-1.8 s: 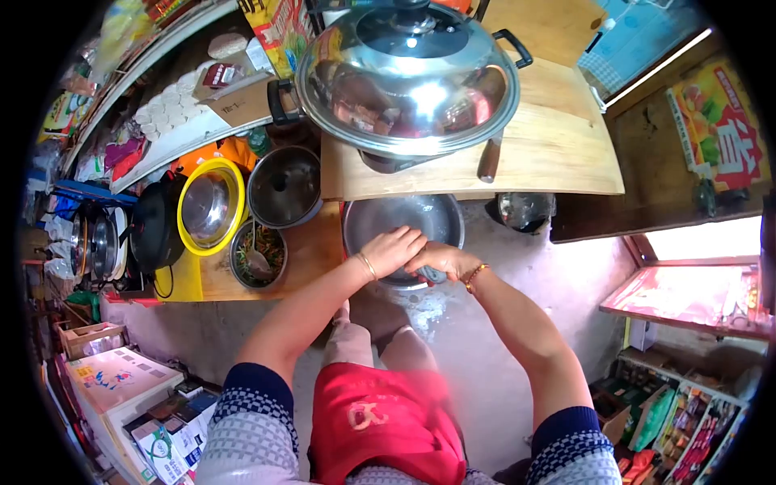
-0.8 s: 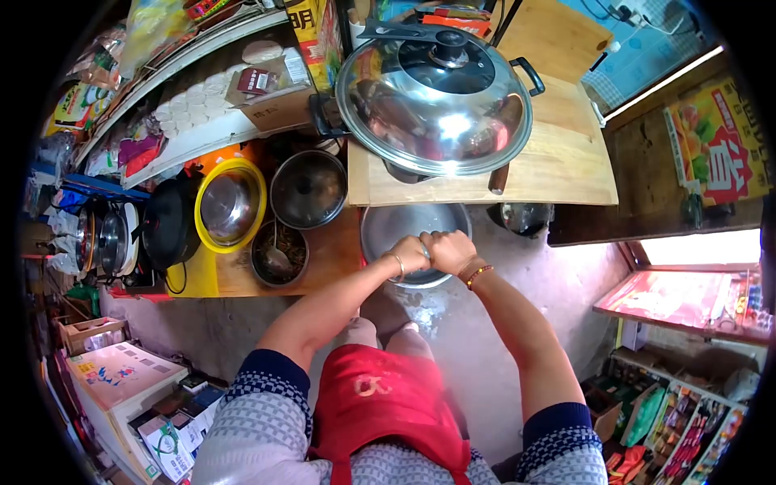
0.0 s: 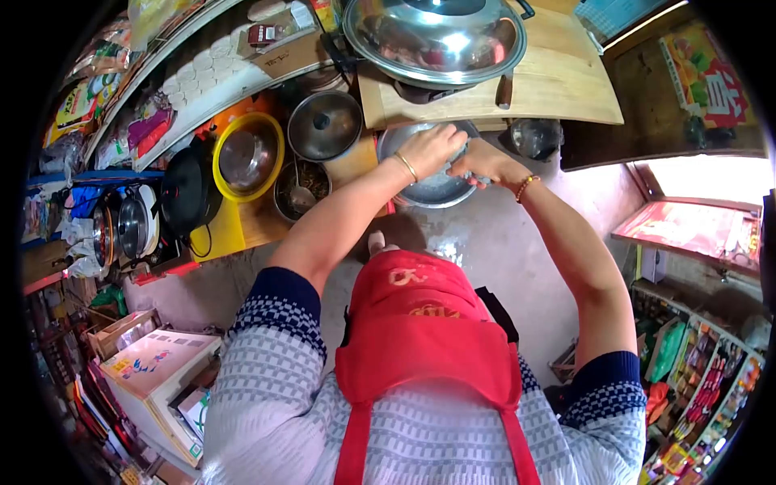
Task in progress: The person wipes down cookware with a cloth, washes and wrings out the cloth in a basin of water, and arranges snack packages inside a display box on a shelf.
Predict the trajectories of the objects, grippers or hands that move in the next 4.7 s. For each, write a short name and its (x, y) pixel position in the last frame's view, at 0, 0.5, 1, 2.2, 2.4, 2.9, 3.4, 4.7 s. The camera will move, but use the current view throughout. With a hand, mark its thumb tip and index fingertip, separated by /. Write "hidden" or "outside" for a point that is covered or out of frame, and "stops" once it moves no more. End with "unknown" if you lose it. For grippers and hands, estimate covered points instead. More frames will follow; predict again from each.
light blue-grey cloth: (466, 167) (446, 161) (467, 186) (444, 156) (442, 158) (449, 158) (461, 151) (464, 152)
left hand: (451, 153)/(463, 137) (453, 178)/(448, 164) (447, 160)/(471, 153) (433, 158)/(436, 150) (433, 161)/(437, 153) (446, 178)/(445, 170) (431, 99)/(462, 112) (441, 90)/(465, 73)
right hand: (453, 176)/(456, 171) (460, 166)/(454, 146) (452, 172)/(443, 181) (441, 165)/(445, 156) (447, 165)/(446, 158) (458, 160)/(453, 143) (461, 139)/(446, 151) (477, 134)/(444, 128)

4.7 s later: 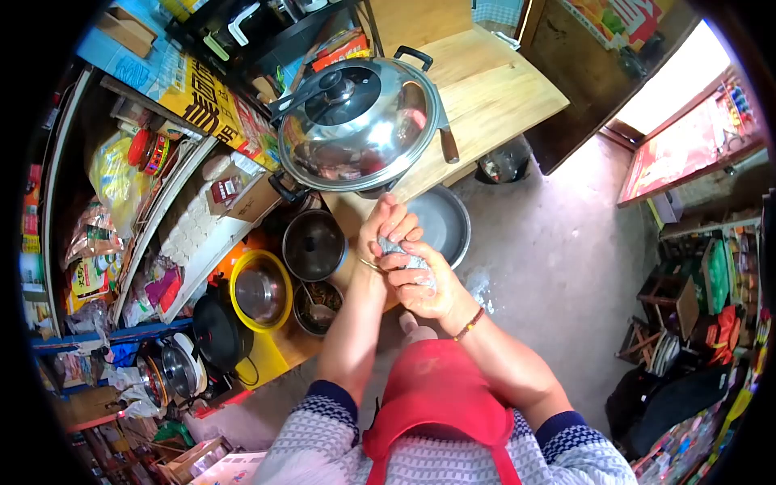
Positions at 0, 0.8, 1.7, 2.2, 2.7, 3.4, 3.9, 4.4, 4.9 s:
light blue-grey cloth: (405, 258) (406, 228) (410, 224) (414, 226) (414, 218) (440, 249) (439, 242) (440, 246) (468, 261)
left hand: (365, 214)/(375, 190) (415, 179)/(419, 187) (398, 179)/(407, 187) (392, 189)/(403, 193) (412, 216)/(412, 211) (428, 240)/(434, 235) (400, 225)/(423, 207) (411, 230)/(446, 213) (459, 271)/(458, 252)
right hand: (410, 237)/(381, 245) (393, 242)/(403, 249) (392, 236)/(409, 212) (400, 237)/(413, 216) (417, 240)/(420, 235) (471, 230)/(456, 223) (474, 250)/(467, 244) (452, 259)/(449, 242) (492, 240)/(474, 235)

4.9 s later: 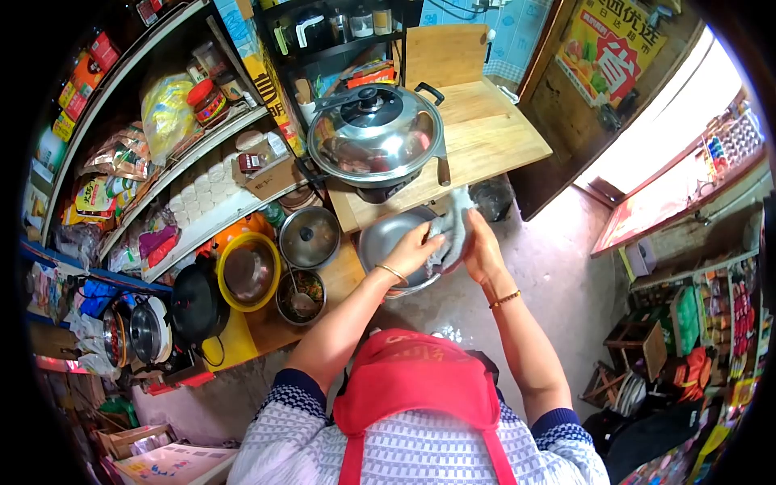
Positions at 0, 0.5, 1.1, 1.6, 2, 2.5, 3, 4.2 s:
light blue-grey cloth: (451, 230) (428, 258) (409, 235) (511, 277) (463, 272) (446, 301) (473, 271) (441, 283)
left hand: (444, 238)/(444, 230) (428, 213)/(439, 214) (354, 189)/(363, 188) (467, 229)/(489, 226) (442, 158)/(435, 139) (454, 150)/(457, 130) (453, 234)/(471, 204) (387, 226)/(407, 235)
right hand: (471, 210)/(458, 208) (434, 256)/(443, 240) (482, 238)/(473, 235) (502, 231)/(487, 212) (433, 245)/(444, 230) (420, 266)/(428, 259) (474, 247)/(473, 221) (429, 272)/(415, 264)

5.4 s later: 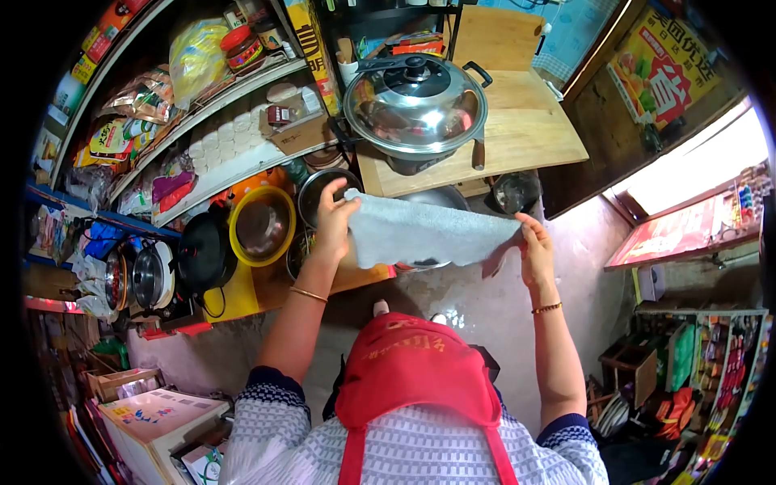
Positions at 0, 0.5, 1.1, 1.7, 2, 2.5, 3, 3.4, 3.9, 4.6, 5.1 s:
light blue-grey cloth: (427, 233) (437, 221) (411, 292) (363, 258) (358, 252) (361, 270) (363, 240) (381, 263) (357, 244) hidden hidden
left hand: (357, 197)/(358, 186) (361, 207)/(360, 191) (411, 278)/(418, 264) (359, 290)/(355, 279) (341, 312)/(339, 307) (353, 307)/(353, 305) (323, 290)/(328, 293) (339, 277)/(345, 278) (327, 262)/(338, 264) (493, 345)/(504, 339) outside
right hand: (521, 229)/(517, 214) (529, 225)/(530, 215) (421, 270)/(420, 247) (368, 255)/(368, 253) (372, 264)/(381, 257) (360, 279)/(350, 270) (357, 224)/(358, 211) (378, 278)/(375, 264) (376, 252)/(385, 244) (515, 478)/(531, 477) unknown

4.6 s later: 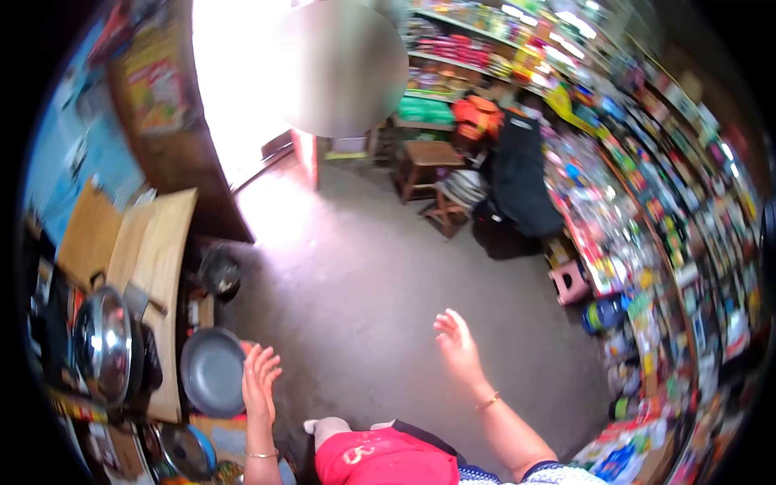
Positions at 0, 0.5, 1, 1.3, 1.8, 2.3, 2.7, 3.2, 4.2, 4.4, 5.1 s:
black folding chair: (524, 176) (524, 176) (524, 176) (524, 176) (524, 176) (524, 176) (524, 176) (520, 154) (508, 104) stops
left hand: (248, 363)/(258, 346) (623, 247)/(615, 228) (639, 219)/(635, 209) unknown
right hand: (438, 336)/(448, 310) (658, 323)/(676, 307) (676, 294)/(691, 289) (664, 264)/(676, 264) (618, 191)/(625, 189) (563, 132)/(566, 129) (539, 116)/(540, 112) (524, 120)/(521, 117) (506, 120)/(509, 122) (503, 120)/(506, 122) (455, 75)/(457, 72)

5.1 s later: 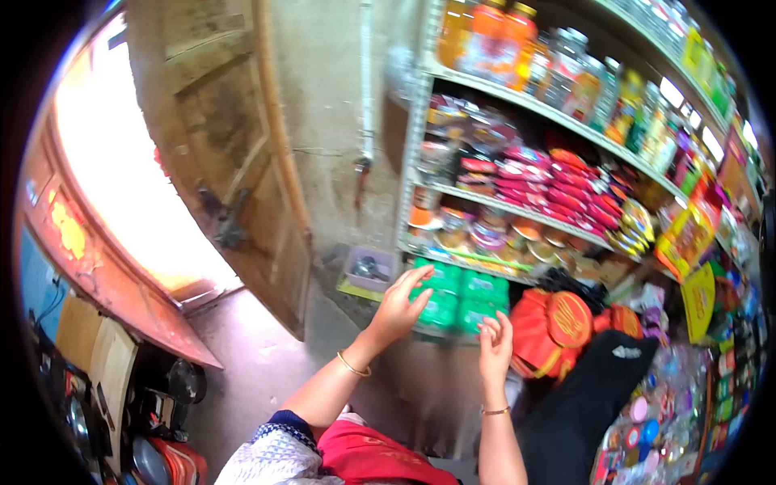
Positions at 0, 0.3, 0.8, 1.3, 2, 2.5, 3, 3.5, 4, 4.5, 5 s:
wooden door with hanging toy display: (224, 164) (224, 164) (213, 136) (248, 130) (321, 86) (346, 62) (340, 44) (323, 70) stops
left hand: (432, 296)/(432, 270) (187, 202)/(171, 182) (176, 165)/(156, 158) (239, 167)/(208, 144) (374, 133)/(346, 102) (412, 128)/(387, 102) (414, 130)/(388, 98) (425, 267)/(440, 222) outside/(559, 481) unknown
right hand: (483, 331)/(498, 314) (229, 220)/(237, 188) (148, 156)/(142, 140) (202, 134)/(194, 117) (350, 83)/(344, 60) (389, 81)/(385, 58) (397, 102)/(393, 75) (471, 425)/(518, 444) unknown

